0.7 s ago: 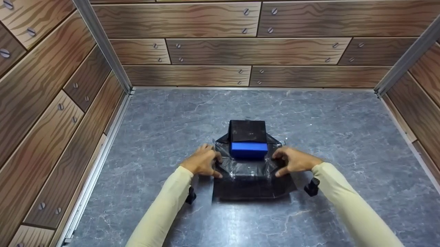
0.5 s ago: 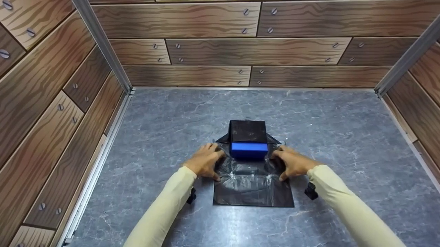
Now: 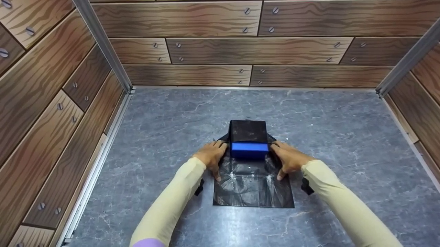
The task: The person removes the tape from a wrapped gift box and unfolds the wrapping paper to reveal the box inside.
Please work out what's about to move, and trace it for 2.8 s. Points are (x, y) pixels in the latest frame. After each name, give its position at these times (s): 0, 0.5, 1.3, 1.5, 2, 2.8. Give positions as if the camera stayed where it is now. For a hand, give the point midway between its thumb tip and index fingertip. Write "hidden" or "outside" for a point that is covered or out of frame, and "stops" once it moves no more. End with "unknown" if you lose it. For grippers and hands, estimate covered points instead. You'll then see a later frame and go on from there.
left hand: (231, 165) (229, 161) (235, 139) (233, 133) (231, 134) (234, 145)
right hand: (278, 164) (278, 160) (271, 141) (271, 137) (272, 134) (273, 142)

